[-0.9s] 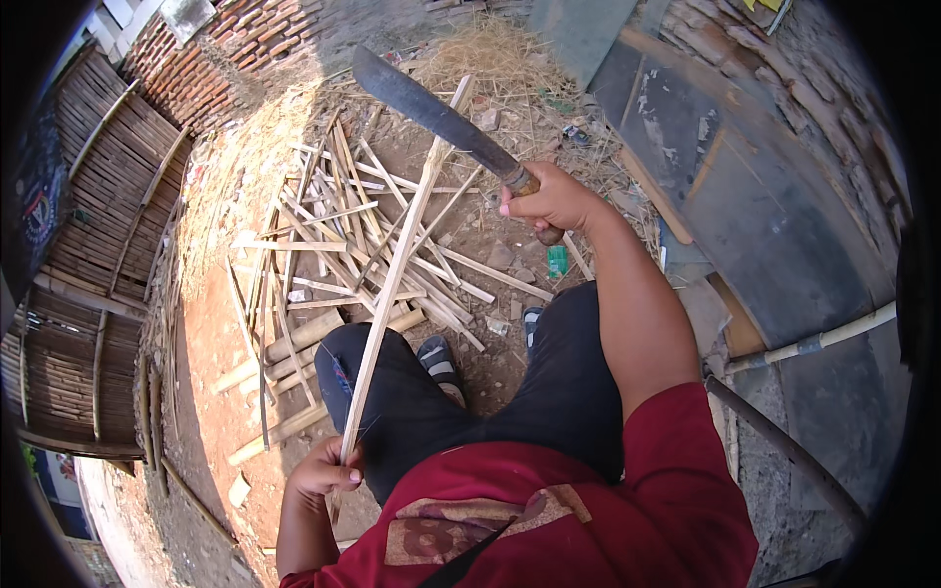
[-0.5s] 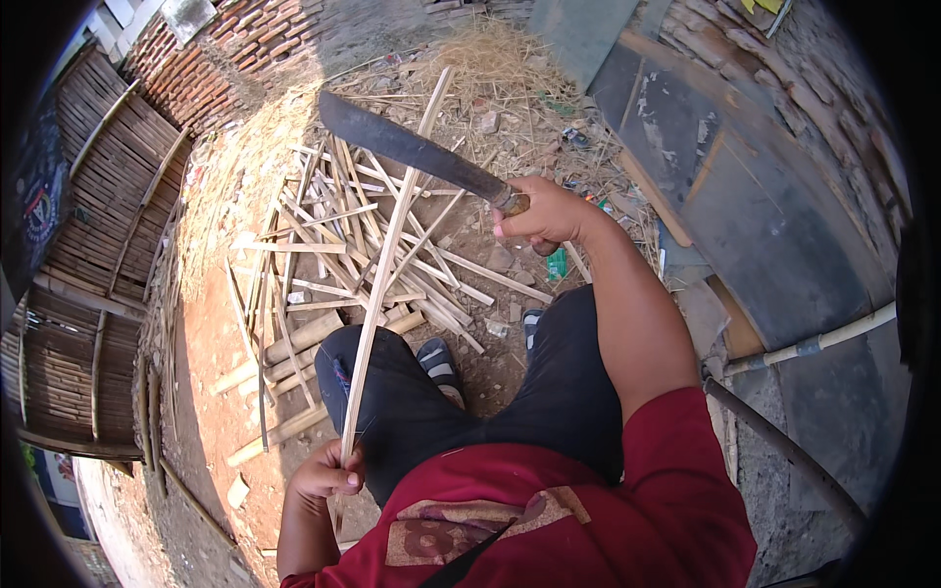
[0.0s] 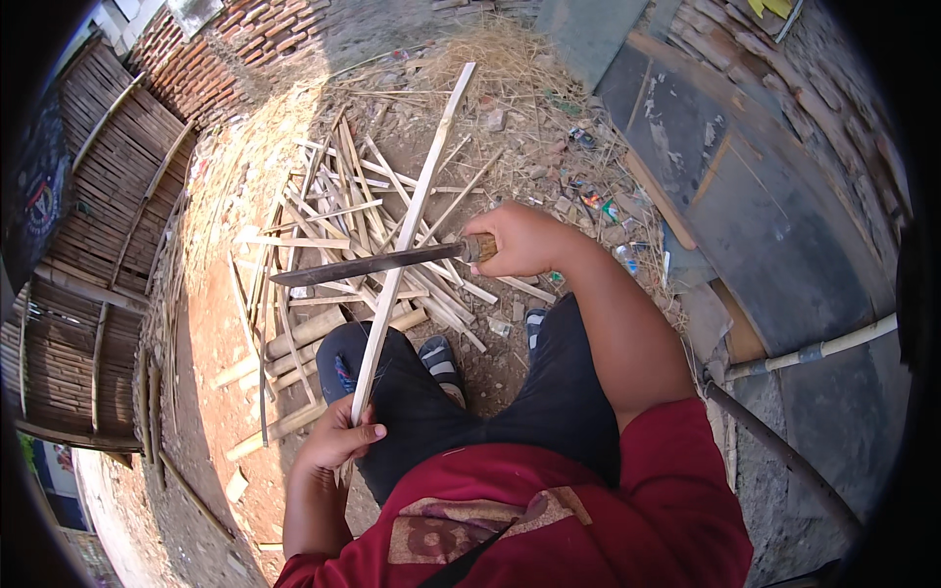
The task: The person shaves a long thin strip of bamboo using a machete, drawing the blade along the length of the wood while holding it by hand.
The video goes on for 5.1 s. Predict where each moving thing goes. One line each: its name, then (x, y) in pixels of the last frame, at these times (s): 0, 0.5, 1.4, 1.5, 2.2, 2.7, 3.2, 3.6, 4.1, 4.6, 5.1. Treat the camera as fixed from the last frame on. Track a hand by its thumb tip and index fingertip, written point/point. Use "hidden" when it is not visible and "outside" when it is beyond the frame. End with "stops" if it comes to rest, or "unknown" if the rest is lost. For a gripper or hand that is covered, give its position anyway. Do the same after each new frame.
machete with wooden handle: (404, 259) (411, 240) (442, 147) (398, 209) (470, 125) (568, 101) (497, 118) (455, 121) (436, 113) (399, 163) (459, 123)
long thin bamboo strip: (398, 257) (425, 203) (403, 197) (398, 203) (368, 266) (356, 242) (342, 142) (345, 126) (326, 128) (295, 193) (393, 240)
left hand: (386, 433)/(362, 423) (408, 355)/(375, 355) (379, 358)/(347, 357) (376, 363)/(346, 362) (321, 415)/(301, 416) (326, 402)/(331, 408) (345, 188)/(374, 181) (375, 162)/(397, 143) (321, 188)/(287, 163) (183, 192)/(183, 163) (295, 356)/(280, 374)
right hand: (480, 276)/(467, 243) (485, 240)/(481, 210) (498, 197)/(504, 176) (473, 235)/(470, 206) (510, 185)/(517, 172) (531, 148)/(533, 157) (463, 208)/(478, 209) (451, 233)/(471, 233) (458, 246)/(476, 222) (493, 230)/(494, 211) (514, 189)/(535, 169)

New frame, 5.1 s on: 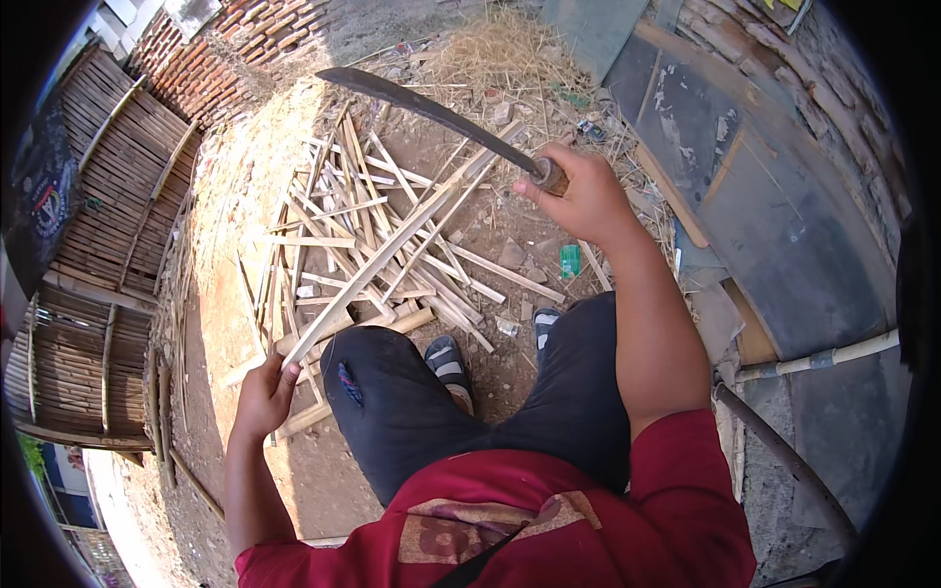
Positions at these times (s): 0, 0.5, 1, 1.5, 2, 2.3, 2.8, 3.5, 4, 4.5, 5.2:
machete with wooden handle: (457, 123) (413, 255) (397, 308) (398, 285) (450, 137) (390, 312) (391, 267) (436, 164) (416, 201) (398, 240) (426, 217)
long thin bamboo strip: (394, 244) (384, 283) (384, 294) (387, 295) (371, 265) (389, 231) (398, 220) (399, 247) (399, 245) (393, 245) (388, 264)
left hand: (297, 364)/(283, 382) (349, 430)/(345, 437) (347, 437)/(346, 450) (345, 441)/(345, 452) (340, 426)/(346, 442) (353, 391)/(355, 400) (349, 373)/(343, 379) (346, 396)/(341, 400) (345, 402)/(343, 414) (345, 412)/(348, 428) (348, 415)/(352, 430)
right hand: (516, 193)/(539, 170) (487, 263)/(483, 241) (455, 290)/(452, 276) (473, 261)/(463, 247) (481, 205)/(502, 177) (457, 280)/(451, 265) (471, 260)/(464, 241) (510, 207)/(505, 186) (489, 227)/(489, 201) (475, 245)/(470, 220) (499, 232)/(487, 217)

